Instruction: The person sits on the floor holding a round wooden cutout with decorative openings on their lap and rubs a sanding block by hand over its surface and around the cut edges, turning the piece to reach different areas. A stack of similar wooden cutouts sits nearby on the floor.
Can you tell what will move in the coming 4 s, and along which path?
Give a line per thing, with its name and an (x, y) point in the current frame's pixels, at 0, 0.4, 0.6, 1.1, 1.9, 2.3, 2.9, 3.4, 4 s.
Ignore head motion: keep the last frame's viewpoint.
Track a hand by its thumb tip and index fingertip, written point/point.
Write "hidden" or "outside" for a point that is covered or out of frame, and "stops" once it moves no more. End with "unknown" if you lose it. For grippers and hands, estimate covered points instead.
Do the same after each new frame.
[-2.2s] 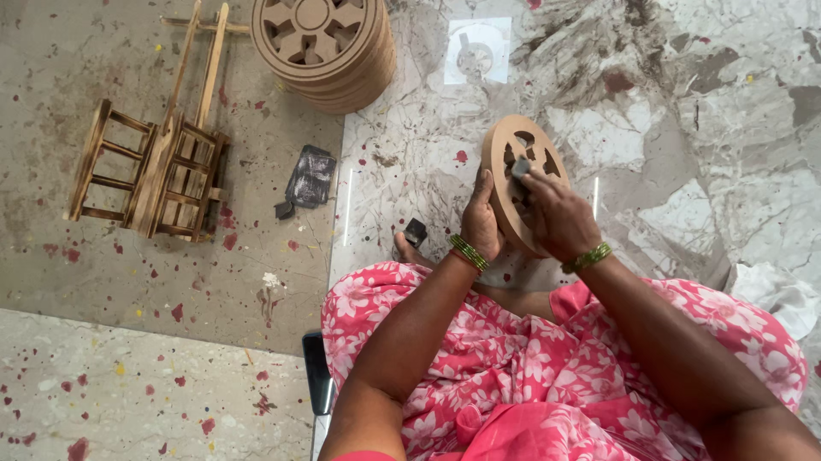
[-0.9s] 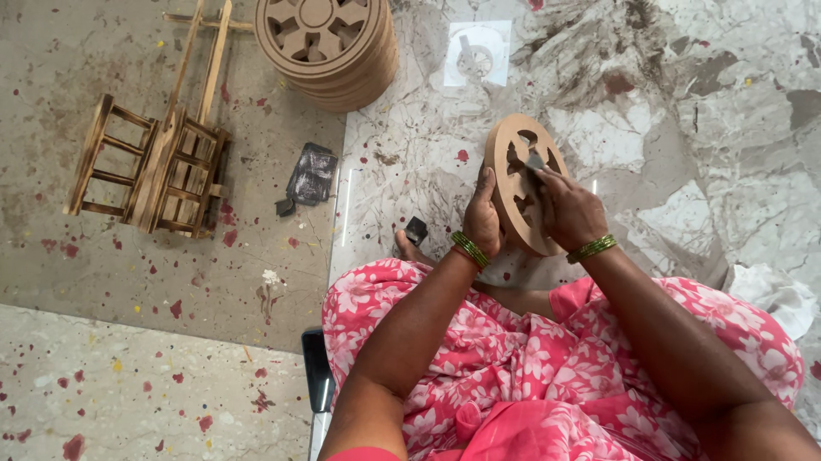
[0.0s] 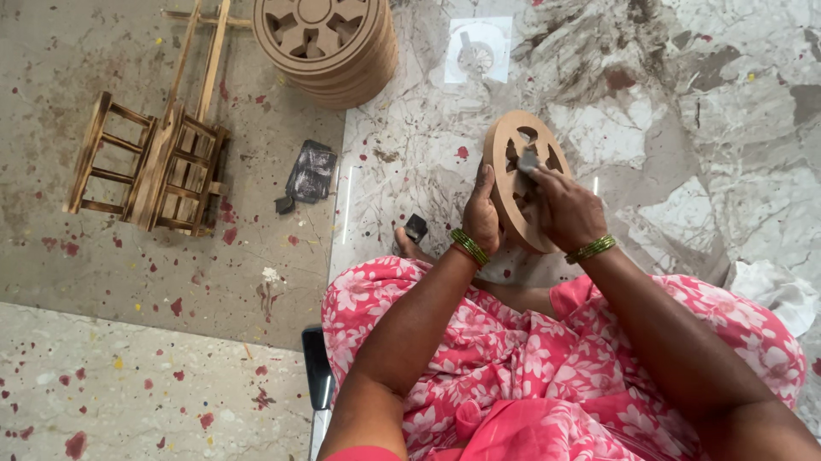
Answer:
small gray sandpaper piece: (527, 161) (531, 163) (506, 178) (509, 175) (508, 180) (533, 165) (507, 179) (511, 178) (543, 165)
right hand: (540, 193)/(533, 169) (539, 193)/(536, 171) (518, 215)/(518, 185) (516, 214)/(521, 181) (517, 218)/(520, 186) (539, 191)/(536, 174) (520, 214)/(522, 187) (523, 205)/(523, 186) (546, 188)/(557, 191)

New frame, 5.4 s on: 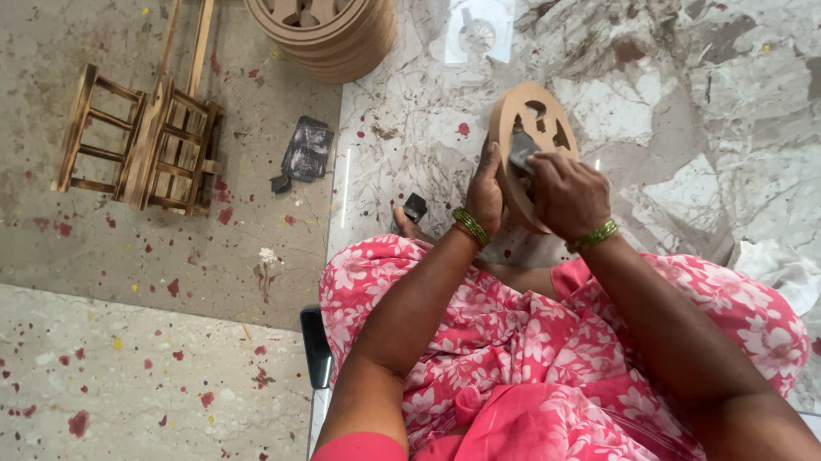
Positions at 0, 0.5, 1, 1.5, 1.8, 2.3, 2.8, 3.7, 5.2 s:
round wooden wheel cutout: (535, 156) (532, 157) (533, 158) (534, 158) (545, 157) (544, 187) (547, 184) (530, 180) (532, 180)
small gray sandpaper piece: (522, 150) (529, 145) (524, 147) (527, 148) (571, 135) (550, 152) (554, 162) (536, 154) (521, 163)
left hand: (489, 146)/(510, 135) (487, 145)/(502, 132) (487, 146)/(504, 133) (488, 147)/(507, 135) (509, 149)/(521, 132) (532, 165)/(534, 162) (538, 183)/(541, 168) (491, 161)/(522, 149) (489, 163)/(524, 159)
right hand: (529, 169)/(530, 158) (539, 168)/(539, 156) (531, 172)/(534, 157) (537, 173)/(538, 161) (573, 145)/(580, 151) (547, 166)/(555, 157) (555, 175)/(566, 172) (530, 180)/(523, 159) (518, 192)/(510, 173)

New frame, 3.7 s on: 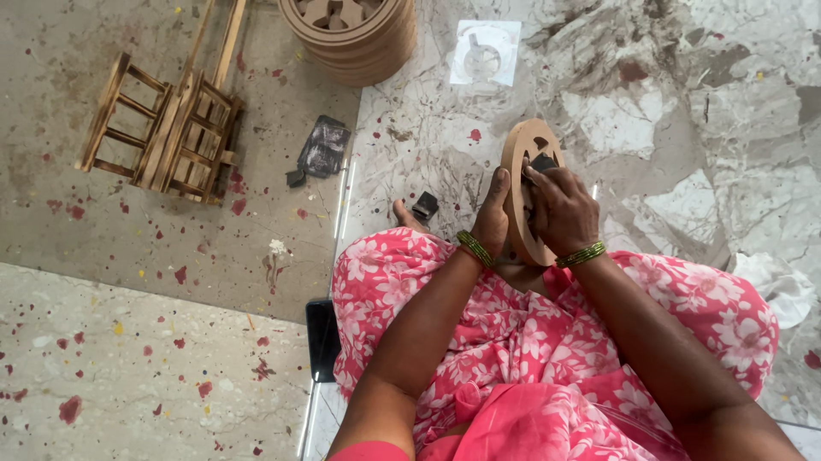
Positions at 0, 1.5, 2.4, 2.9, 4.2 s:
right hand: (536, 189)/(530, 169) (524, 199)/(518, 181) (540, 183)/(535, 170) (543, 178)/(539, 171) (550, 173)/(549, 170)

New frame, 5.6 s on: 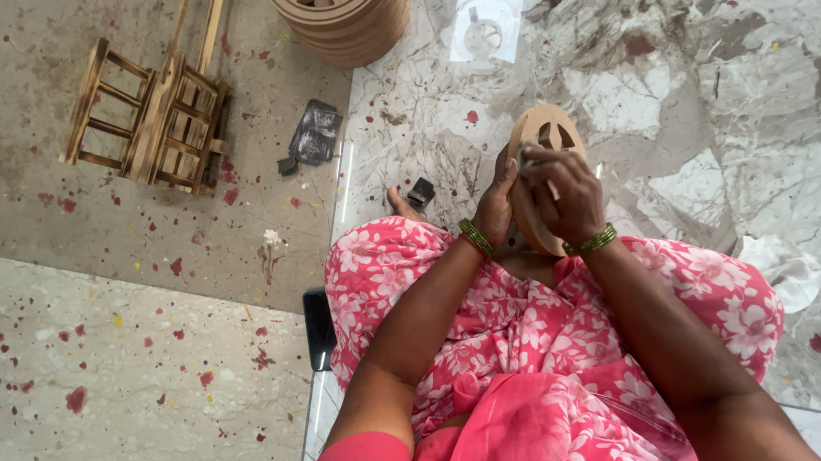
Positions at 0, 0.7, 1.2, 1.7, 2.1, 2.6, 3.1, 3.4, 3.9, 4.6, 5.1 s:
small gray sandpaper piece: (527, 154) (563, 152) (526, 150) (541, 142) (535, 144) (542, 141) (547, 139) (539, 142) (553, 140) (524, 159) (578, 149)
left hand: (507, 160)/(527, 147) (514, 158)/(500, 126) (491, 159)/(520, 152) (499, 156)/(524, 143) (493, 155)/(524, 149) (492, 153)/(531, 148) (494, 150)/(534, 153) (493, 155)/(531, 148) (496, 152)/(534, 154) (496, 150)/(539, 160) (507, 152)/(512, 130)
right hand: (532, 173)/(531, 172) (559, 151)/(559, 140) (525, 167)/(524, 166) (543, 159)/(541, 153) (536, 160)/(537, 160) (544, 157)/(544, 152) (547, 155)/(546, 148) (541, 162)/(540, 158) (553, 156)/(551, 142) (521, 189)/(523, 185) (573, 145)/(575, 140)

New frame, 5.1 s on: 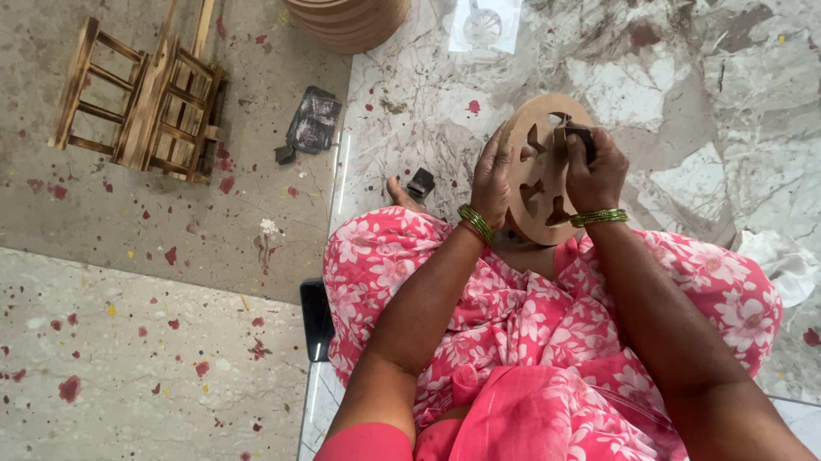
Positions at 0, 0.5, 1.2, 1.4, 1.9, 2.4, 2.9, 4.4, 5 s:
small gray sandpaper piece: (579, 141) (558, 139) (532, 141) (549, 132) (544, 137) (542, 140) (549, 139) (545, 141) (535, 143)
left hand: (507, 144)/(512, 121) (492, 142)/(516, 146) (503, 146)/(528, 135) (507, 147)/(530, 136) (498, 147)/(527, 143) (500, 148)/(522, 140) (500, 148)/(526, 142) (498, 150)/(525, 144) (500, 149)/(534, 145)
right hand: (574, 137)/(576, 133) (554, 143)/(555, 130) (527, 172)/(526, 165) (546, 147)/(546, 132) (538, 151)/(542, 149) (542, 147)/(545, 146) (546, 147)/(551, 149) (543, 150)/(549, 149) (531, 163)/(533, 166)

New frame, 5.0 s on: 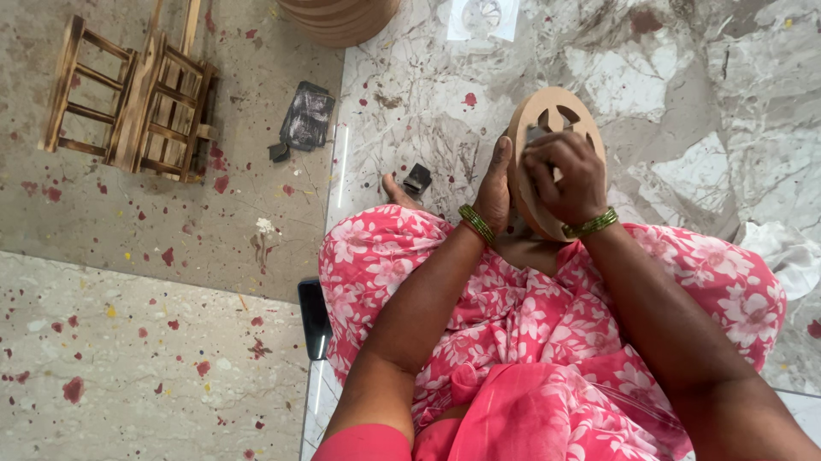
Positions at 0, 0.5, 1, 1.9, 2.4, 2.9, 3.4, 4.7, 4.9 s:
round wooden wheel cutout: (557, 163) (558, 162) (558, 163) (535, 153) (554, 163) stops
small gray sandpaper piece: (535, 136) (529, 139) (528, 143) (562, 134) (529, 134) (523, 146) (524, 139) (530, 133) (552, 129)
left hand: (499, 142)/(534, 137) (500, 140)/(535, 135) (501, 139)/(538, 137) (500, 137)/(509, 129) (491, 143)/(529, 142) (496, 134)/(538, 151) (495, 138)/(536, 142) (497, 139)/(534, 137) (502, 141)/(526, 134)
right hand: (531, 156)/(533, 159) (524, 159)/(528, 164) (524, 162)/(528, 167) (559, 135)/(559, 134) (526, 157)/(523, 153) (517, 174)/(515, 169) (523, 161)/(521, 158) (531, 155)/(527, 151) (552, 138)/(549, 133)

